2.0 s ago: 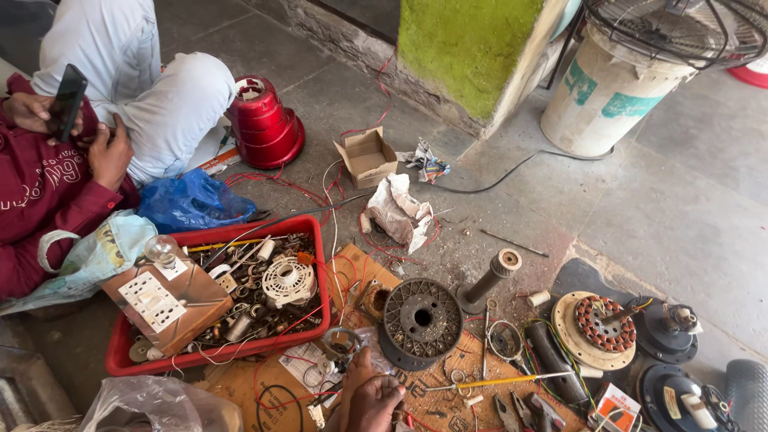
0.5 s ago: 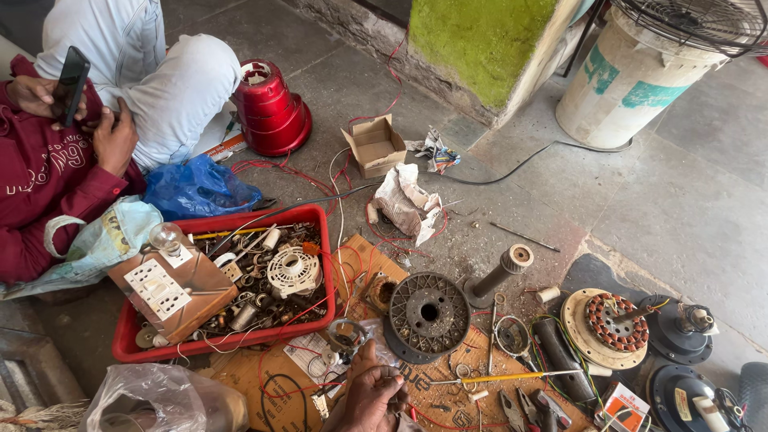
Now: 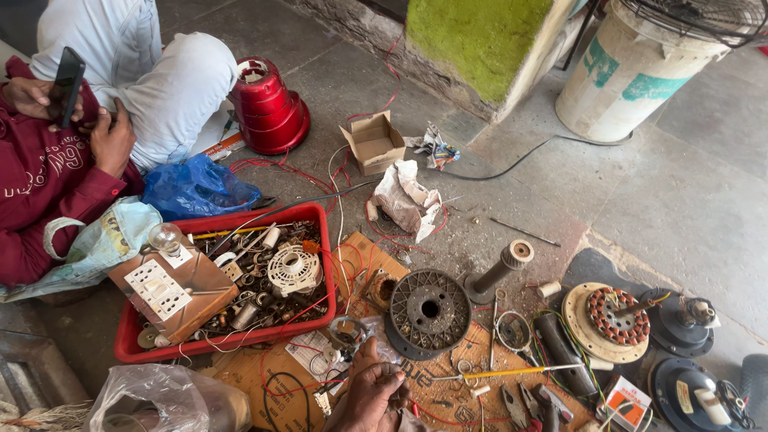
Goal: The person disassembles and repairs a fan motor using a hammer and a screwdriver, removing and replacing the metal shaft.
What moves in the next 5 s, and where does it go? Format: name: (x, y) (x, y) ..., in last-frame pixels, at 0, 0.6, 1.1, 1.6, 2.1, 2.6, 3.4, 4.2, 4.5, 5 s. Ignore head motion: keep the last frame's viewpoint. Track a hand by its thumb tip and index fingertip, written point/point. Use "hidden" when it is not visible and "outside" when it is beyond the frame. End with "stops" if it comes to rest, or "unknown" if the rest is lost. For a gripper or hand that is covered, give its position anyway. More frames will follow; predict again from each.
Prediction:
shiny steel shaft: hidden hidden hidden hidden hidden hidden hidden hidden (400, 234) outside
small white and pink packet: hidden hidden hidden hidden hidden hidden hidden (451, 295) (457, 350) outside
left hand: (407, 367)/(408, 371) (392, 390)/(390, 387) (404, 423)/(401, 423) (402, 423)/(400, 425) outside (375, 413)/(376, 418) (448, 329)/(456, 334) (389, 189)/(328, 161) (381, 162)/(385, 162) (408, 373)/(407, 379)
right hand: (531, 409)/(536, 408) outside outside outside outside outside (513, 352)/(498, 335) (471, 281)/(451, 269) (480, 336)/(464, 325) outside/(539, 425)

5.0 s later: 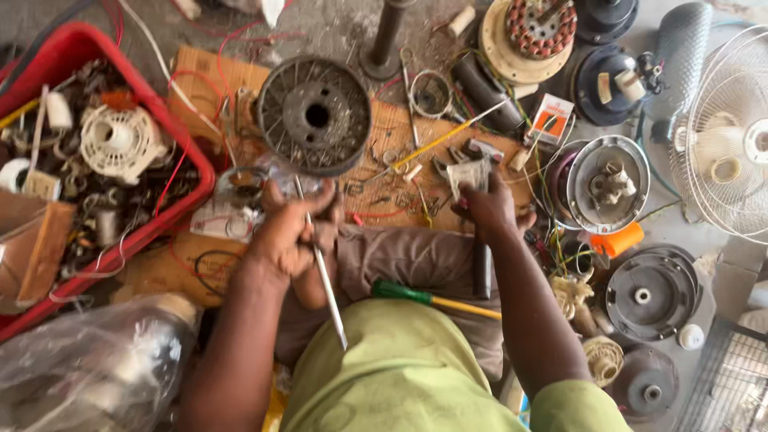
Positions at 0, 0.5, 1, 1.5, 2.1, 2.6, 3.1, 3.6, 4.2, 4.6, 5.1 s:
shiny steel shaft: (320, 264) (323, 273) (289, 210) (322, 184) (324, 188) (318, 191) (336, 188) (330, 189) (331, 186) stops
worn dark metal shaft: (410, 110) (410, 110) (419, 107) (430, 102) (346, 205) (310, 195) (328, 196) (317, 199) (316, 195) stops
small white and pink packet: (468, 179) (385, 191) stops
left hand: (324, 184)/(327, 189) (315, 244)/(324, 239) (287, 217)/(280, 188) (326, 183)/(324, 165) (322, 191)/(317, 170) (314, 192)/(291, 167) (327, 192)/(309, 161) (322, 191)/(300, 158) (327, 191)/(305, 156) stops
right hand: (459, 183)/(472, 164) (420, 178)/(422, 163) (402, 138)/(416, 137) (426, 164)/(419, 149) (418, 228)/(406, 221) (439, 227)/(422, 215) (437, 237)/(430, 226) (427, 244)/(423, 234) (426, 243)/(429, 234) (427, 241)/(431, 234) (433, 215)/(429, 213)

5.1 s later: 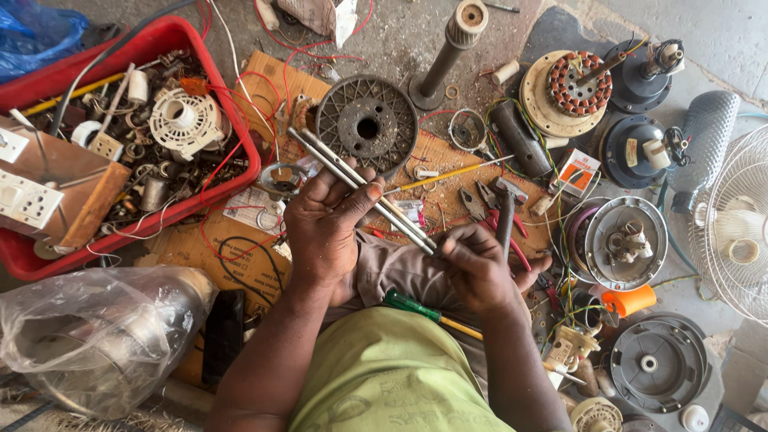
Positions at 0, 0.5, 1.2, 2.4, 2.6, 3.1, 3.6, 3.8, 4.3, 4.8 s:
shiny steel shaft: (370, 188) (386, 187) (326, 228) (352, 148) (359, 116) (382, 77) (344, 143) stops
worn dark metal shaft: (361, 192) (382, 185) (513, 157) (547, 225) stops
cylindrical motor rotor: (468, 22) (468, 22) (468, 22) (468, 22) (468, 22) (468, 22) (468, 22) (464, 19) (503, 4) (469, 13)
left hand: (371, 193)/(354, 161) (391, 202)/(385, 177) (312, 214)/(317, 205) (359, 159)/(351, 129) (368, 129)/(363, 96) (387, 91)/(383, 63) (343, 140)/(334, 127) (339, 144)/(330, 132) (340, 140)/(329, 132) (339, 137)/(329, 129)
right hand: (456, 240)/(452, 237) (420, 250)/(411, 240) (514, 224)/(493, 221) (545, 266)/(547, 263) (550, 266)/(554, 265) (501, 224)/(503, 226) (453, 65)/(469, 6) (451, 43)/(456, 1) (469, 46)/(492, 2) (452, 52)/(490, 1)

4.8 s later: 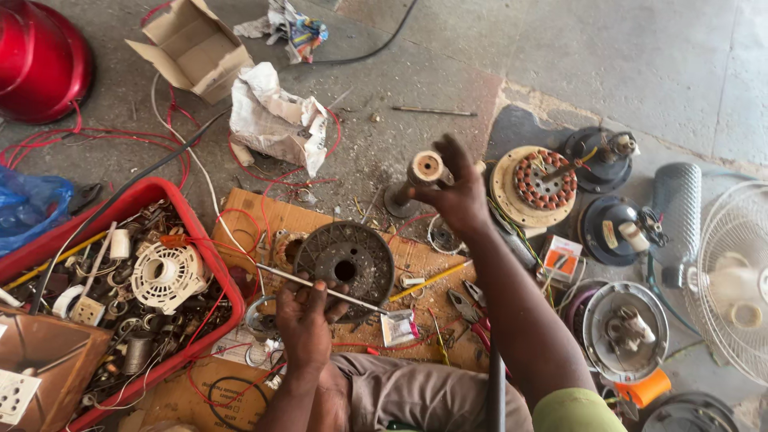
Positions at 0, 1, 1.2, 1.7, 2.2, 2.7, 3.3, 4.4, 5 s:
shiny steel shaft: (322, 289) (411, 112) (418, 112) (422, 116) (238, 215) (333, 163) (423, 119) (447, 140) (447, 139)
metal-handled hammer: (497, 372) (501, 361) (500, 360) (499, 361) (500, 367) (499, 367) (498, 362) (654, 173) (597, 163)
left hand: (319, 284)/(308, 273) (424, 124)/(424, 111) (430, 123)/(431, 109) (434, 120)/(434, 121) (252, 267)/(264, 237) (388, 192)/(388, 185) (436, 153)/(442, 147) (466, 130)/(469, 126) (458, 130)/(465, 125)
right hand: (418, 191)/(447, 141) (488, 345)/(493, 334) (488, 346)/(492, 336) (489, 346)/(492, 336) (486, 341)/(491, 331) (486, 341)/(487, 334) (489, 345)/(486, 341) (638, 258)/(673, 187) (608, 215)/(623, 161)

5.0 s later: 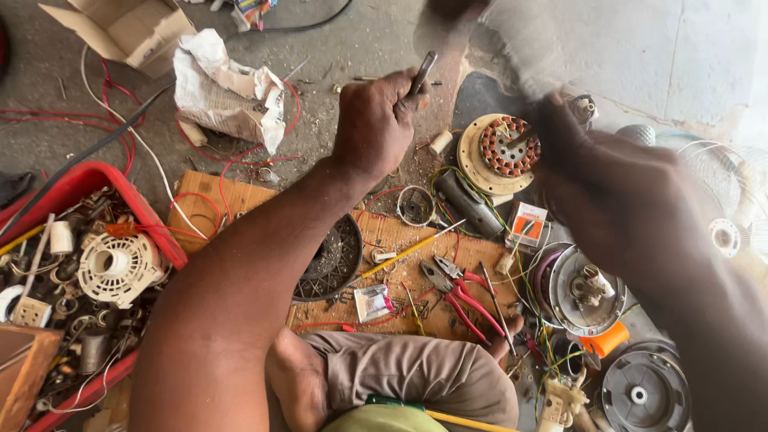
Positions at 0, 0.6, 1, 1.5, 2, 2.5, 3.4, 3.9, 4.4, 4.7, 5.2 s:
shiny steel shaft: (406, 102) (404, 103) (402, 105) (401, 112) (401, 109) (401, 111) (399, 116) (400, 117) (400, 119) (397, 122) (382, 115)
metal-handled hammer: (546, 102) (576, 92) (537, 113) (545, 107) (566, 93) (570, 77) (532, 112) (537, 93) (572, 95) (489, 140) (467, 178)
left hand: (417, 92)/(424, 85) (419, 93)/(423, 88) (411, 98)/(419, 94) (411, 104)/(418, 96) (407, 102)/(418, 96) (412, 100)/(418, 97) (417, 106)/(419, 102) (416, 107)/(418, 103) (413, 110)/(416, 108) (412, 112)/(415, 110) (412, 119)/(410, 110)
right hand: (563, 167)/(576, 110) (604, 161)/(613, 109) (564, 185)/(570, 136) (563, 180)/(573, 128) (573, 168)/(586, 106) (574, 168)/(583, 118) (550, 185)/(561, 120) (555, 174)/(561, 112) (561, 173)/(584, 94) (511, 193)/(513, 129) (489, 240)/(495, 178)

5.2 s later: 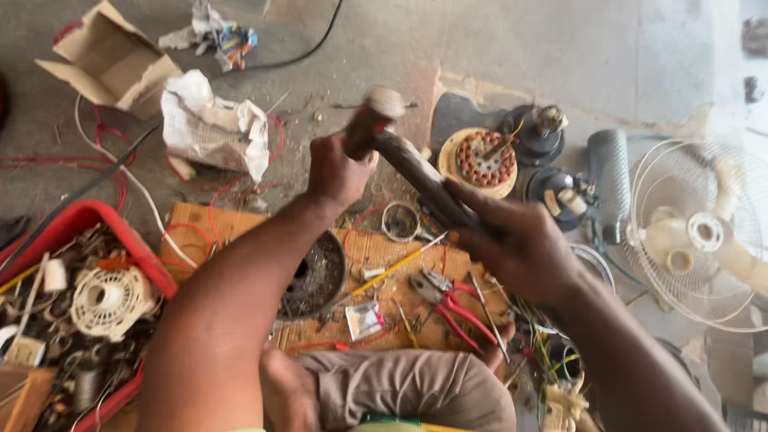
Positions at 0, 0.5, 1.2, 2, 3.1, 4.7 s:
shiny steel shaft: (351, 135) (334, 129) (221, 193) (363, 143) (369, 141) hidden
cylindrical motor rotor: hidden (356, 154) (292, 208) (369, 155) (369, 156) (370, 167)
metal-handled hammer: (432, 186) (471, 341) (458, 336) (480, 304) (439, 151) (472, 341)
left hand: (381, 136)/(379, 128) (345, 125)/(342, 136) (243, 190)/(238, 180) (378, 136)/(380, 133) (370, 141)/(380, 135) (367, 155)/(360, 153)
right hand: (459, 242)/(458, 184) (456, 322)/(454, 311) (452, 297)/(436, 302) (469, 285)/(463, 276) (455, 195)/(451, 167) (422, 308)/(424, 304)

